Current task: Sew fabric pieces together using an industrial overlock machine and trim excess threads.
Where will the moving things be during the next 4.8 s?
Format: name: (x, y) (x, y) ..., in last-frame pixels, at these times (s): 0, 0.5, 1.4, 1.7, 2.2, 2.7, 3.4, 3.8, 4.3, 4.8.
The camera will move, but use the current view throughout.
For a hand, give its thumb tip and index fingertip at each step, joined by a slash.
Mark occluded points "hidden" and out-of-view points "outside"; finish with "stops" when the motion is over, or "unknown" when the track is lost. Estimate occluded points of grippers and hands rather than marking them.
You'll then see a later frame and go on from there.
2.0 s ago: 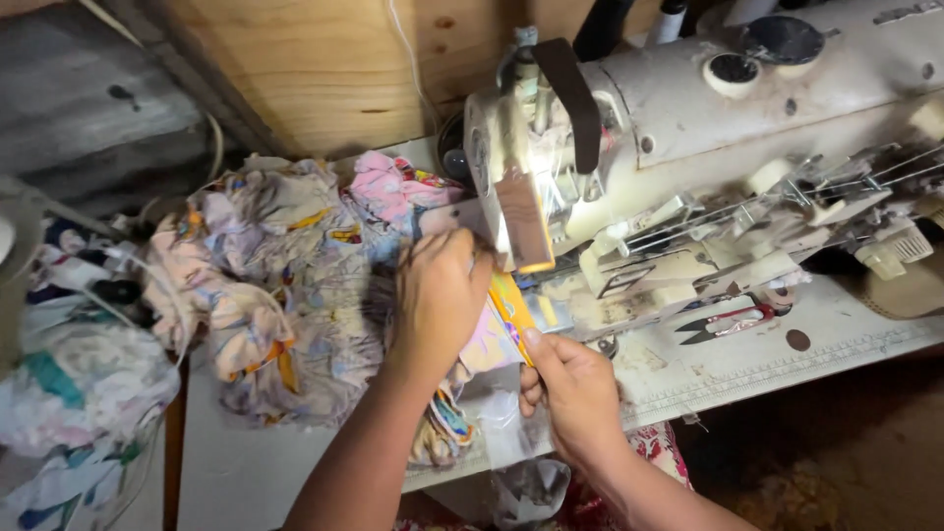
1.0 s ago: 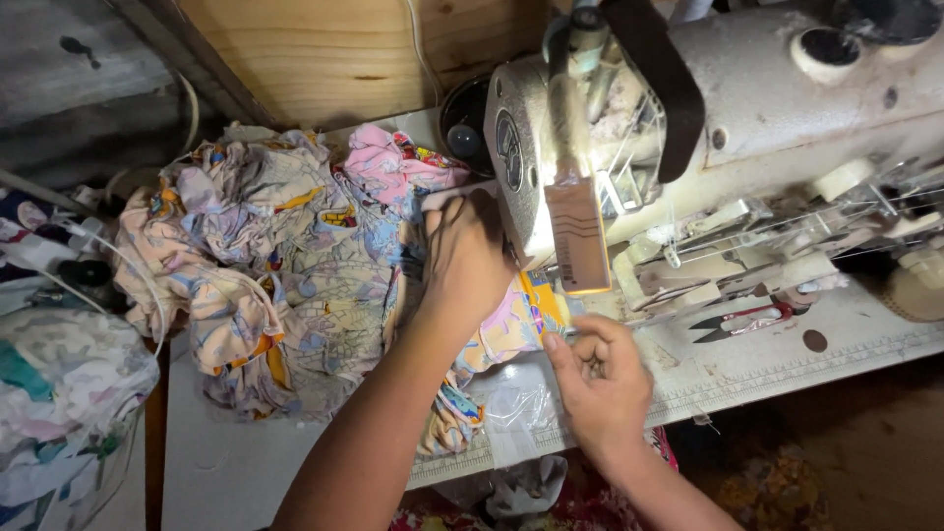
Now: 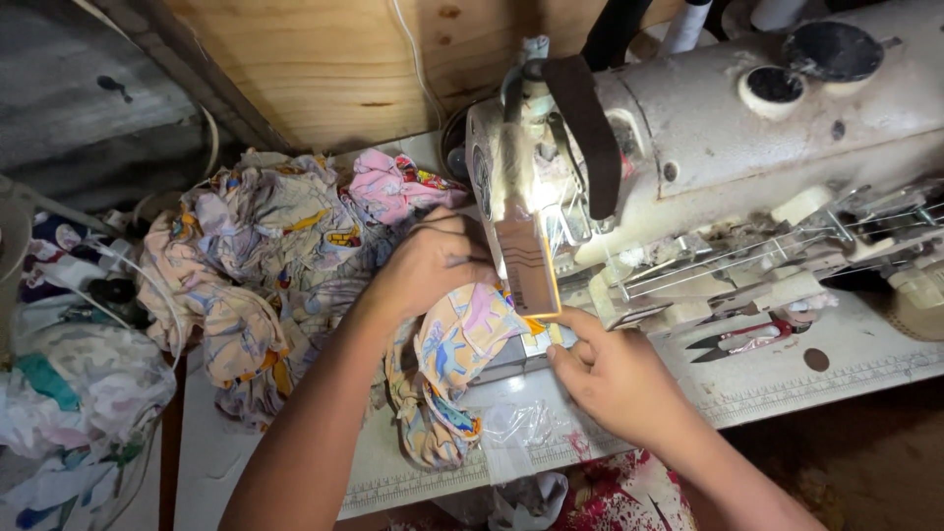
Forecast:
peach printed garment with orange cuffs: (450, 361) (455, 360) (455, 375) (443, 423) (455, 386) (441, 372) (443, 405) (464, 374) (425, 321) (385, 309)
left hand: (497, 277)/(501, 261) (480, 272)/(484, 277) (492, 306)/(494, 309) (526, 348)/(504, 340) (492, 342)/(480, 322) (471, 296)/(460, 283) (487, 330)/(477, 331) (476, 394)/(435, 339) (482, 387)/(517, 376) (503, 373)/(495, 358)
right hand: (552, 355)/(543, 324) (559, 336)/(548, 326) (534, 341)/(529, 345) (511, 359)/(506, 371) (513, 383)/(519, 418) (509, 384)/(501, 390) (513, 370)/(510, 372) (518, 403)/(511, 400) (514, 403)/(521, 432) (512, 422)/(519, 444)

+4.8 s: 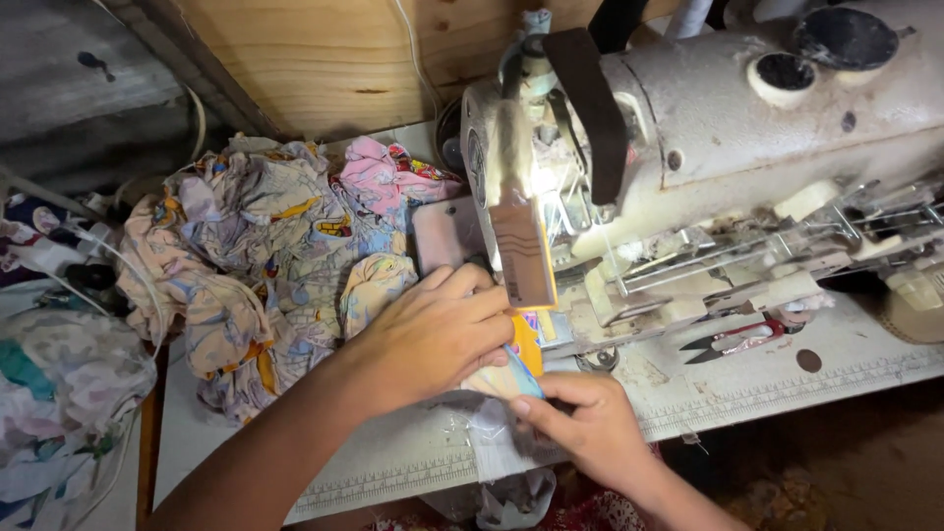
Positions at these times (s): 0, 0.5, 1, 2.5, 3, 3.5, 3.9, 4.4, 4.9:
peach printed garment with orange cuffs: (386, 288) (380, 313) (378, 316) (379, 330) (380, 320) (387, 270) (441, 339) (415, 326) (406, 337)
red-handled thread snips: (735, 339) (735, 339) (735, 339) (735, 339) (735, 339) (735, 339) (724, 333) (520, 393) (474, 380)
left hand: (506, 354)/(498, 339) (524, 378)/(504, 386) (509, 381)/(491, 375) (518, 372)/(508, 347) (492, 270)/(483, 268) (454, 174)/(454, 183) (424, 306)/(422, 289) (456, 373)/(452, 389) (468, 384)/(467, 395)
right hand: (513, 404)/(519, 427) (525, 399)/(516, 393) (520, 413)/(519, 397) (559, 397)/(558, 339) unknown

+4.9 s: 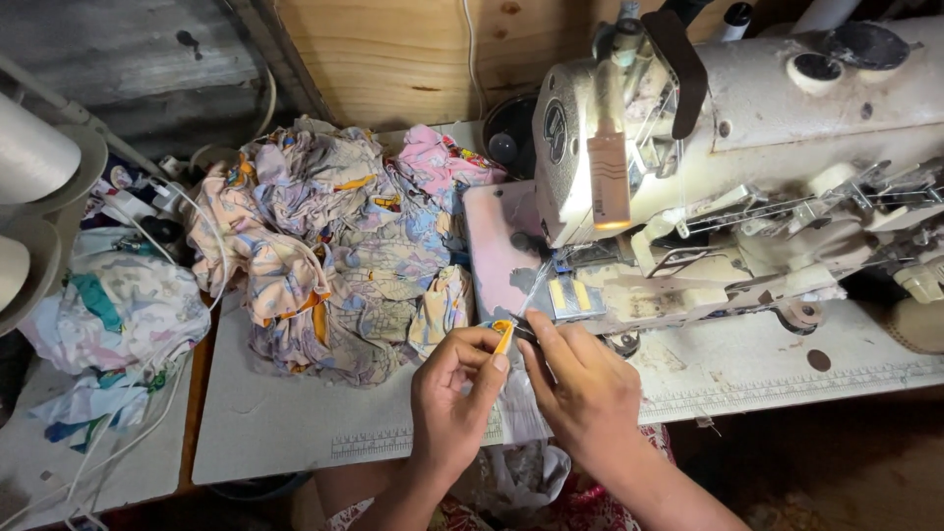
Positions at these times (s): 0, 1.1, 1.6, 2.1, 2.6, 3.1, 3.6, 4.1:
peach printed garment with orange cuffs: (447, 310) (463, 313) (403, 335) (456, 330) (459, 340) (453, 342) (450, 342) (459, 344)
red-handled thread snips: (528, 332) (693, 320) (693, 320) (693, 320) (685, 328) (661, 377) (630, 411) (596, 449)
left hand: (502, 358)/(499, 369) (439, 365)/(415, 379) (225, 145)/(244, 161) (441, 379)/(429, 361) (528, 421)/(527, 433) (516, 430)/(511, 438) (492, 450)/(476, 445) (526, 443)/(518, 427)
right hand: (522, 340)/(529, 313) (572, 387)/(584, 335) (502, 403)/(508, 395) (562, 360)/(564, 338) (697, 338)/(691, 317) (648, 385)/(654, 355) (594, 434)/(599, 398) (585, 461)/(597, 437)

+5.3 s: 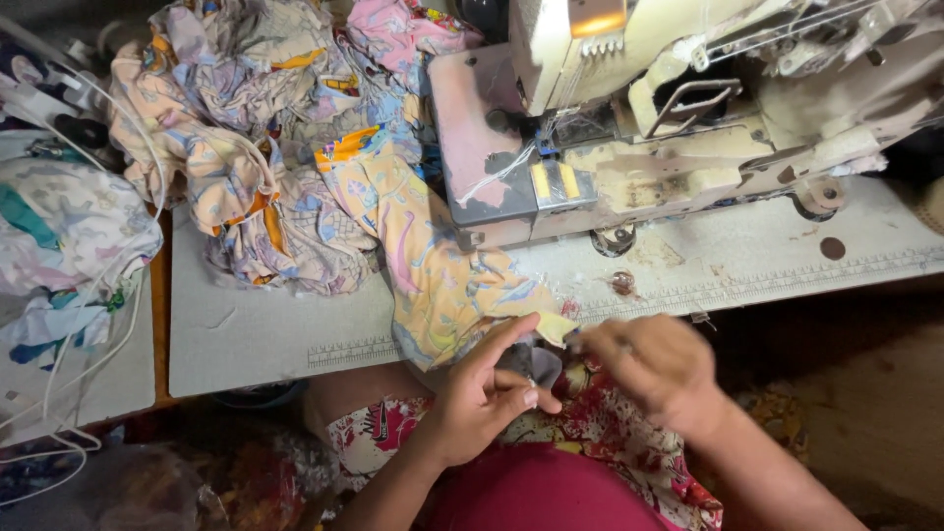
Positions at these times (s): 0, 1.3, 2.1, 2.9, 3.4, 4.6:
peach printed garment with orange cuffs: (435, 273) (360, 291) (394, 294) (400, 290) (405, 298) (417, 297)
red-handled thread snips: (597, 344) (689, 246) stops
left hand: (537, 391)/(533, 318) (498, 338)/(492, 344) (473, 372)/(466, 360) (498, 380)/(499, 357) (479, 390)/(478, 365) (486, 373)/(491, 354)
right hand: (581, 333)/(580, 329) (538, 370)/(539, 346) (540, 395)/(528, 347) (537, 382)/(513, 350) (533, 404)/(519, 374) (576, 365)/(565, 337)

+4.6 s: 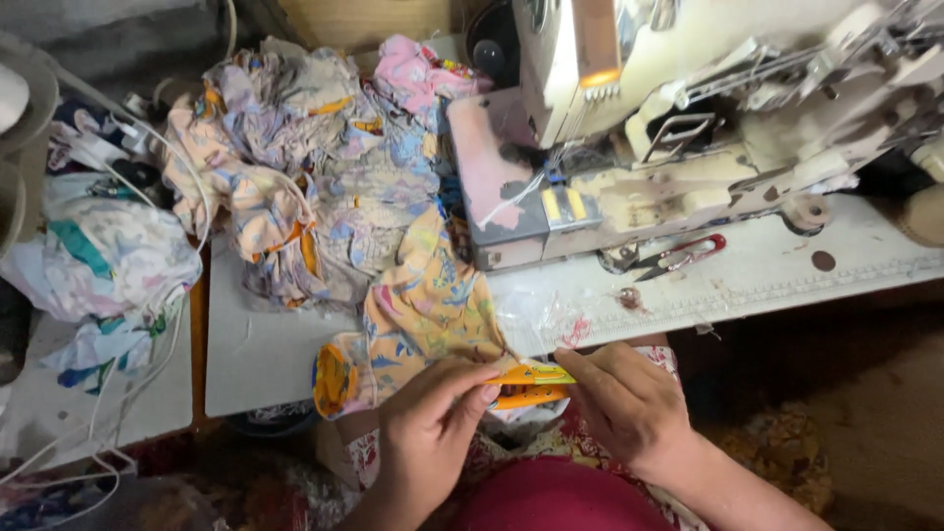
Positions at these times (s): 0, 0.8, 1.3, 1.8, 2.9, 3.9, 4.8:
peach printed garment with orange cuffs: (425, 317) (493, 273) (484, 281) (470, 281) (450, 280) (440, 312) (405, 377)
left hand: (490, 386)/(494, 369) (510, 190)/(513, 169) (534, 198)/(520, 131) (512, 174)/(511, 144) (491, 170)/(488, 173) (485, 270)/(475, 247) (516, 308)/(495, 295)
right hand: (574, 378)/(562, 351) (568, 270)/(553, 319) (566, 273)/(550, 326) (545, 274)/(547, 256) (574, 241)/(554, 234) (523, 320)/(532, 361) (515, 346)/(515, 347)

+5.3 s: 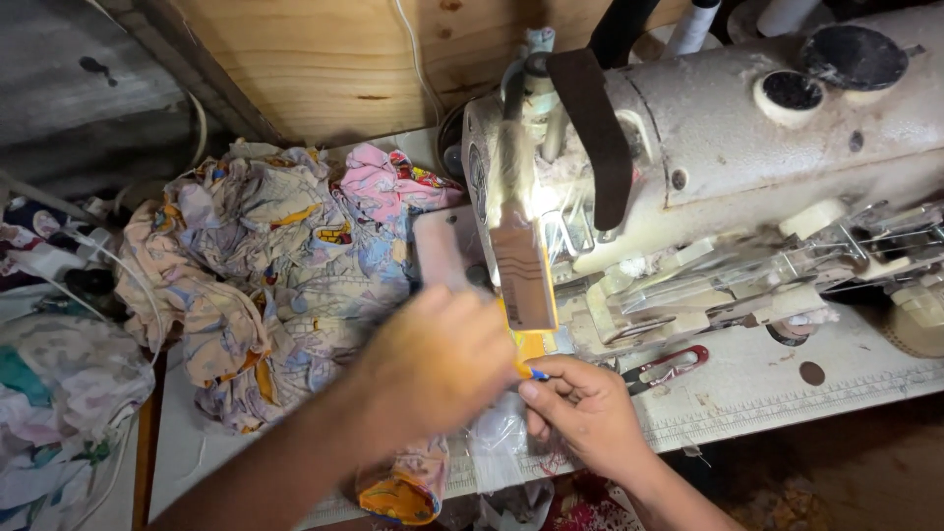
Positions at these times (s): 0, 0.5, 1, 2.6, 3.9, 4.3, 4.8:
peach printed garment with orange cuffs: (410, 469) (404, 368) (406, 367) (460, 403) (479, 428) (499, 416) (501, 387)
red-handled thread snips: (664, 369) (664, 369) (664, 369) (664, 369) (509, 375) (563, 378) (544, 430)
left hand: (515, 368)/(489, 374) (530, 410)/(520, 412) (534, 387)/(514, 414) (495, 264)/(483, 249) (449, 384)/(447, 402) (500, 416)/(493, 370) (504, 409)/(483, 409)
right hand: (524, 393)/(514, 374) (530, 416)/(528, 419) (546, 401)/(527, 384) outside/(899, 439) (521, 361)/(517, 344) (524, 368)/(536, 383) (543, 421)/(561, 391)

